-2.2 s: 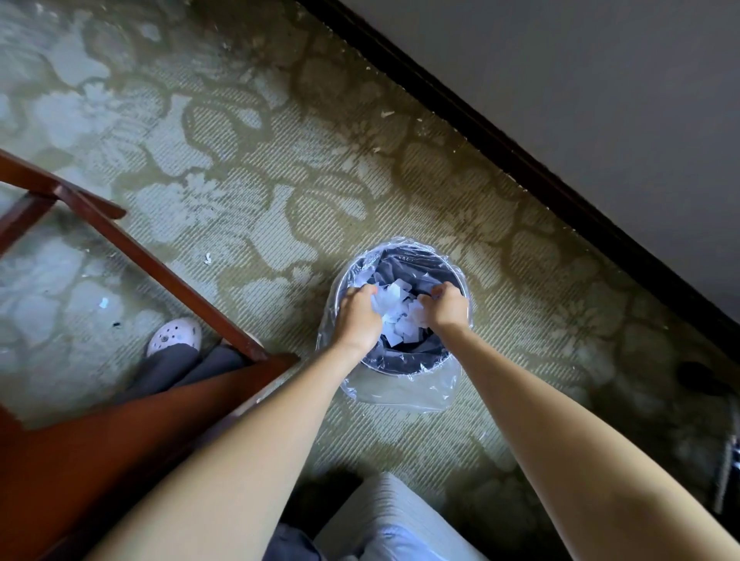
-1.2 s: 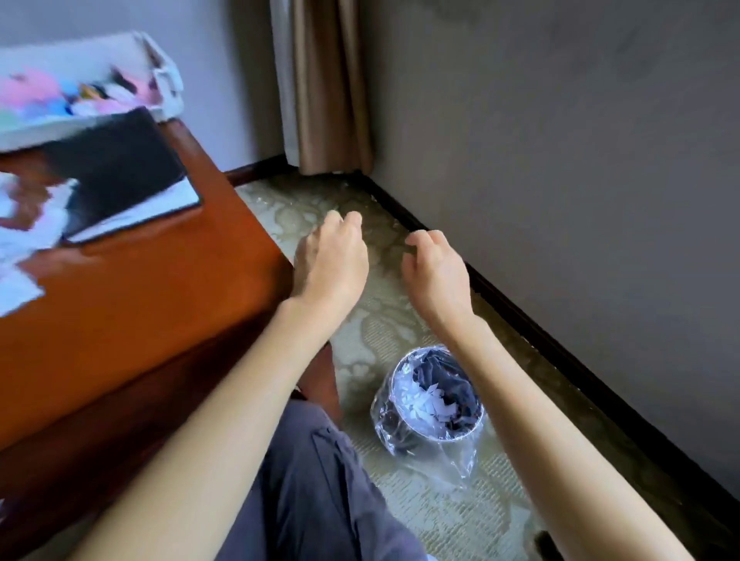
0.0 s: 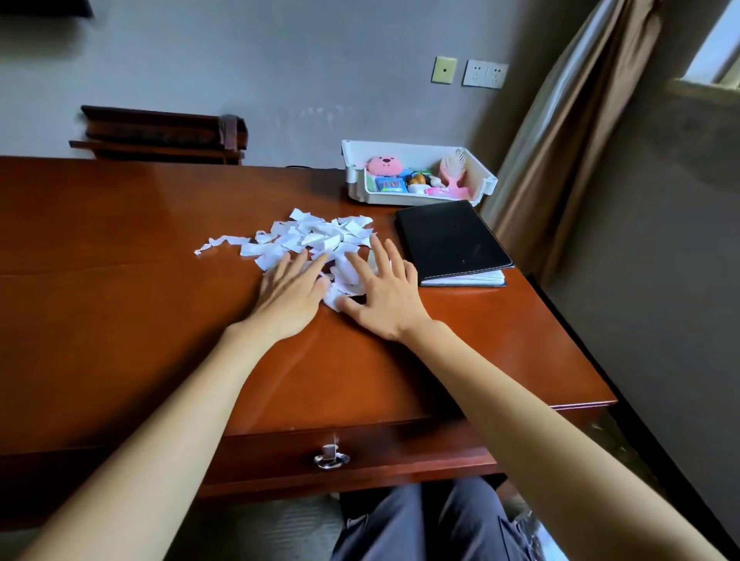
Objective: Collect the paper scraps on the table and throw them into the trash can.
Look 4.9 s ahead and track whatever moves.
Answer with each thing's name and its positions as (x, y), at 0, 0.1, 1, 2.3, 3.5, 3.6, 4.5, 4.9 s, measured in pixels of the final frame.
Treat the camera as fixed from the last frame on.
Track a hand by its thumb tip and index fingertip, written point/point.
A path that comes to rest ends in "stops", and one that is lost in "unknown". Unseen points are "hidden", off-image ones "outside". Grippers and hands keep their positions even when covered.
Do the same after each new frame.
bunch of white paper scraps: (328, 275) (332, 272) (368, 239) (662, 518) (590, 532) (590, 532) hidden hidden
bunch of white paper scraps: (356, 275) (354, 283) (413, 247) (689, 545) (601, 552) (601, 552) hidden hidden
right hand: (338, 293)/(347, 252) (339, 292)/(341, 264) (418, 239)/(414, 251) (690, 549)/outside outside/(623, 542) outside/(628, 544) (474, 294)/(466, 284) (341, 233)/(351, 220)

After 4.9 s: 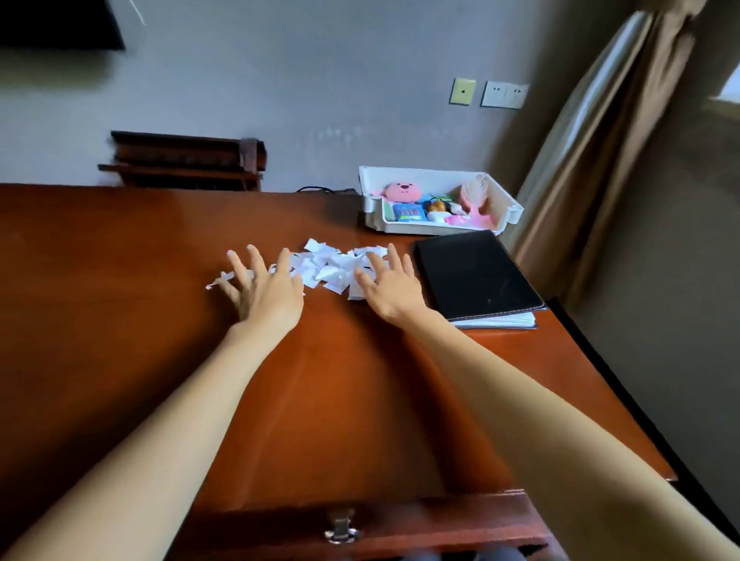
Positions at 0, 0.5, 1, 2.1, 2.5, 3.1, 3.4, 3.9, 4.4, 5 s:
bunch of white paper scraps: (296, 268) (318, 301) (343, 340) (329, 306) (448, 294) outside outside outside outside outside
bunch of white paper scraps: (358, 266) (342, 280) (400, 337) (427, 319) (519, 316) outside outside outside outside outside
right hand: (359, 268)/(369, 253) (334, 266)/(326, 254) (397, 323)/(394, 289) (458, 315)/(454, 322) (544, 302)/(545, 319) outside outside outside outside outside

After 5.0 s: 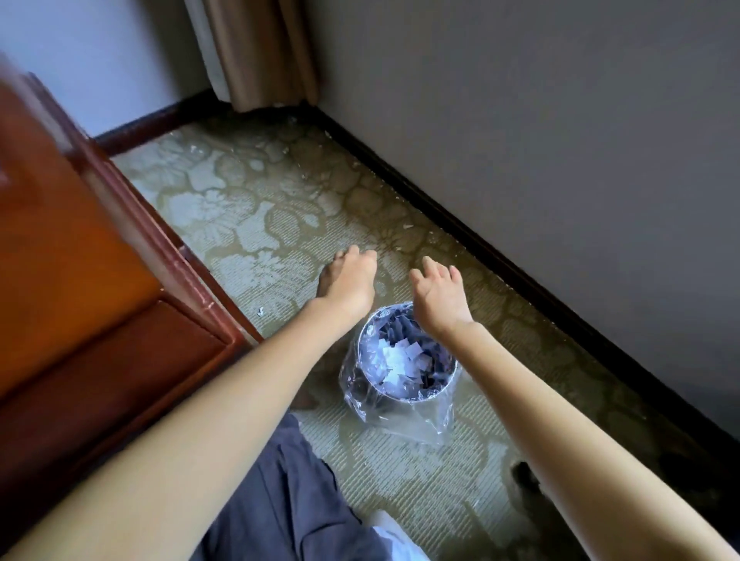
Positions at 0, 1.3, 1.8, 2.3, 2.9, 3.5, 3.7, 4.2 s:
bunch of white paper scraps: hidden outside outside outside (320, 227) (408, 312) (398, 328) (397, 343)
bunch of white paper scraps: hidden outside outside outside (380, 217) (425, 333) (418, 342) (410, 349)
left hand: (354, 273)/(366, 258) outside outside outside (315, 244)/(328, 228) (396, 324)/(401, 322) (394, 339)/(392, 335) (379, 332)/(384, 317)
right hand: (423, 297)/(416, 277) outside outside outside (382, 223)/(368, 239) (426, 335)/(421, 341) (424, 345)/(420, 348) (426, 344)/(422, 337)

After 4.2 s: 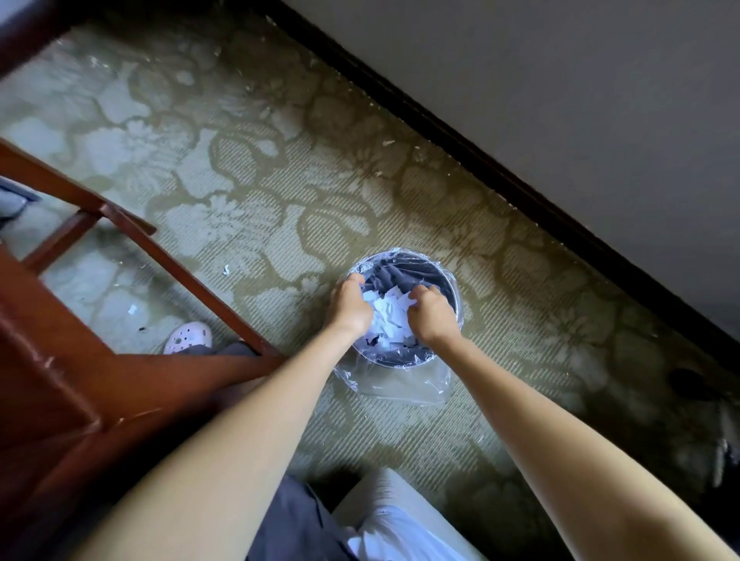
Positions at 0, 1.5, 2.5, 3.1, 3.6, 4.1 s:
white paper scrap: hidden hidden hidden outside (410, 292) (407, 304)

